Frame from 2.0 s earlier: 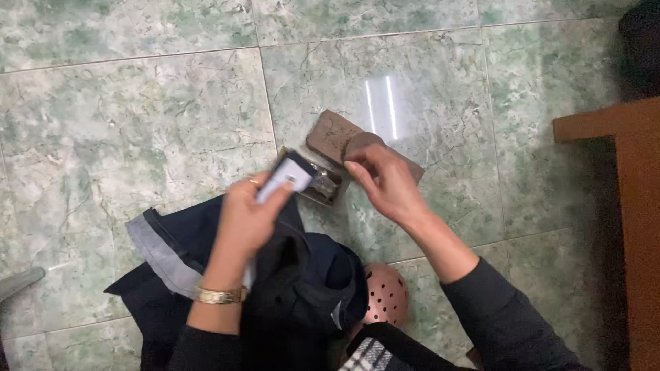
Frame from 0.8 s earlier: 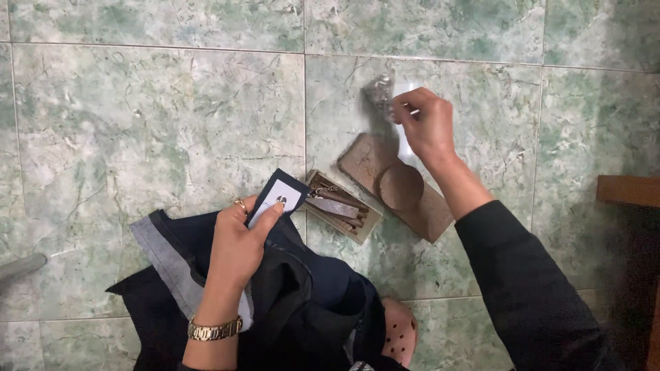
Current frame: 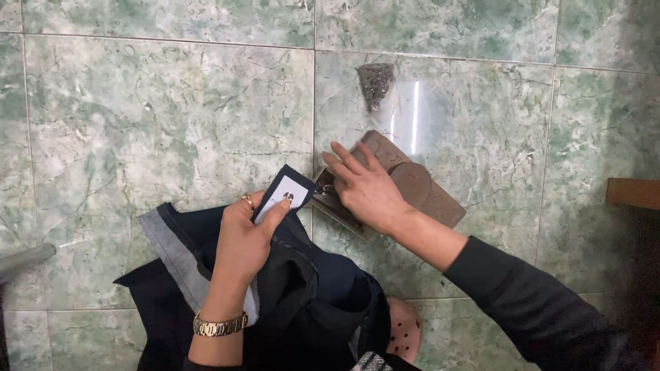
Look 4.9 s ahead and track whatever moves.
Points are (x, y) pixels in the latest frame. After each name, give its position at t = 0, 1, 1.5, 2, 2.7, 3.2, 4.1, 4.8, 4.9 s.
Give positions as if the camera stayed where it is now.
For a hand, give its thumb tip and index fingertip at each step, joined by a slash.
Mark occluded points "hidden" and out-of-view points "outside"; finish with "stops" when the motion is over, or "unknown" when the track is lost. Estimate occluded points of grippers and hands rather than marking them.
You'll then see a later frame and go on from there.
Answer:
dark navy trousers with white waistband lining: (266, 283) (265, 288) (264, 300) (279, 317) (289, 306) (291, 292) (269, 288) (254, 288) (253, 290)
small open rectangular box of hardware: (340, 209) (331, 172) (325, 147) stops
tapered steel hammer head: (337, 159) (337, 159) (337, 159) (337, 159) (337, 159) (337, 159) (337, 159) (319, 139) (317, 136)
left hand: (287, 204)/(288, 206) (288, 206)/(288, 209) (346, 238)/(344, 241) (387, 271)/(408, 261) (414, 263)/(411, 255) (414, 235)/(411, 228) (390, 258)/(388, 245) (369, 263)/(367, 252) (369, 263)/(368, 252)
right hand: (341, 182)/(341, 180) (330, 235)/(330, 236) (371, 211)/(377, 192) (419, 274)/(421, 270) (438, 271)/(428, 260) (425, 239)/(426, 239) (395, 195)/(392, 192) (326, 151)/(338, 147) (323, 153)/(342, 149)

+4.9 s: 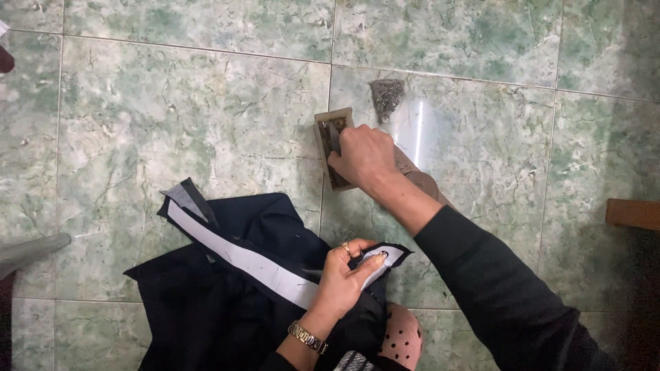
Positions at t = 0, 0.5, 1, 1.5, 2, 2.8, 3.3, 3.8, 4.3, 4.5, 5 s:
dark navy trousers with white waistband lining: (266, 283) (267, 285) (267, 284) (269, 286) (287, 287) (320, 277) (325, 275) (318, 277) (316, 278) (315, 279) (310, 279)
thin flat rusty metal chisel: hidden hidden hidden hidden (455, 209) (464, 234) (466, 224) (455, 218) (455, 217) (455, 217) (460, 217)
tapered steel hammer head: (335, 139) hidden hidden hidden (352, 162) stops
left hand: (380, 261)/(379, 252) (379, 263)/(378, 252) (377, 260)/(376, 249) (379, 259)/(376, 248) (409, 262)/(405, 250) (429, 227)/(425, 220) (430, 220)/(427, 214) (430, 219)/(424, 211) (441, 219)/(445, 215) (436, 221)/(443, 213) (436, 220)/(438, 214)
right hand: (338, 156)/(356, 153) (348, 150)/(341, 134) (340, 154)/(339, 133) (342, 178)/(341, 151) (450, 193)/(448, 175) (447, 231)/(449, 229) (446, 217)/(454, 230) (433, 219)/(444, 223) (431, 219)/(441, 223) (431, 219)/(441, 222) (440, 219)/(448, 212)

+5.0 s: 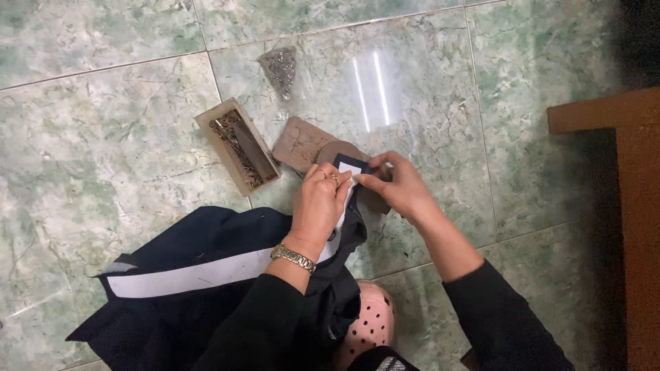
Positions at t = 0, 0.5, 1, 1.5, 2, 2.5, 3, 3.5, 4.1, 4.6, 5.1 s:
thin flat rusty metal chisel: (383, 171) (370, 199) (356, 188) (353, 186) (353, 183) (366, 180) (379, 176) (393, 173) (374, 174) (372, 149) (356, 146)
right hand: (360, 180)/(371, 168) (373, 195)/(371, 195) (357, 193)/(360, 183) (353, 192)/(358, 183) (354, 187)/(361, 180) (352, 177)/(360, 173) (350, 174)/(358, 167) (386, 174)/(385, 167) (368, 180)/(366, 168) (364, 149)/(360, 159) (353, 149)/(356, 156)

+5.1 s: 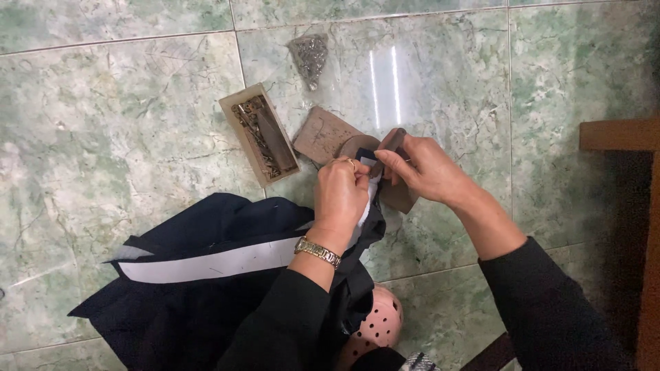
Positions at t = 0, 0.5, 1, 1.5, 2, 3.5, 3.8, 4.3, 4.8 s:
thin flat rusty metal chisel: (387, 150) (379, 150) (377, 153) (374, 157) (399, 176) hidden hidden hidden hidden
right hand: (384, 153)/(385, 160) (377, 156)/(384, 162) (374, 162)/(384, 168) (367, 170)/(379, 170) (385, 184)/(382, 174) (376, 182)/(376, 177) (375, 184)/(376, 176) (379, 185)/(375, 172) (378, 190)/(369, 174)

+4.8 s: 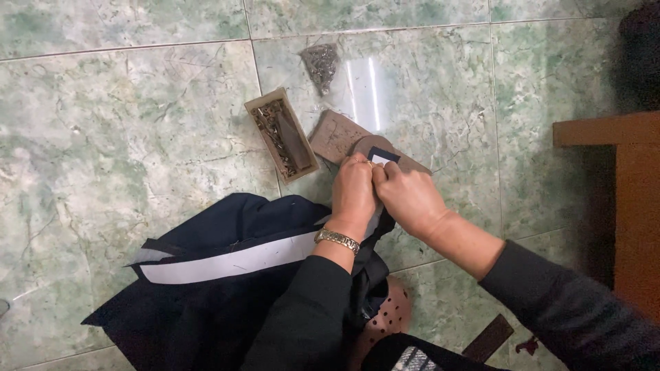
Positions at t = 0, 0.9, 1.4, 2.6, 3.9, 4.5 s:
dark navy trousers with white waistband lining: (254, 271) (259, 269) (258, 268) (255, 270) (271, 272) (298, 277)
thin flat rusty metal chisel: hidden (410, 191) (395, 176) hidden (447, 199) (449, 199)
flat dark rectangular slab: (489, 338) (489, 338) (489, 338) (489, 338) (489, 338) (510, 343)
left hand: (377, 169)/(375, 174) (379, 172)/(387, 166) (379, 169)/(388, 163) (373, 167)/(380, 165) (387, 177)/(381, 166) (391, 171)/(387, 171)
right hand: (394, 183)/(384, 168) (410, 192)/(415, 185) (397, 183)/(397, 164) (390, 170)/(385, 173) (445, 208)/(447, 195) (494, 327)/(511, 333)

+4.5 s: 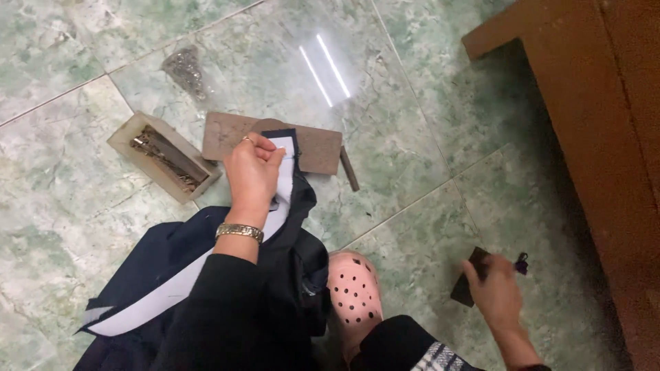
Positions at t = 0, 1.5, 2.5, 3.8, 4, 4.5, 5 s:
dark navy trousers with white waistband lining: (211, 289) (247, 226) (204, 281) (177, 306) (172, 304) (157, 296) (166, 288)
flat dark rectangular slab: (471, 276) (366, 156) stops
tapered steel hammer head: (175, 159) hidden hidden hidden hidden (276, 54) (316, 82)
left hand: (279, 153)/(273, 154) (248, 130)/(238, 131) (234, 148)/(228, 150) (276, 157)/(268, 157) (274, 156)/(264, 157) (264, 155)/(255, 146) (267, 157)/(257, 144)
right hand: (465, 265)/(486, 264) (471, 334)/(494, 337) (150, 149)/(160, 156) (146, 167)/(137, 159) (136, 173)/(128, 161) (276, 44)/(277, 31) (303, 89)/(301, 78)

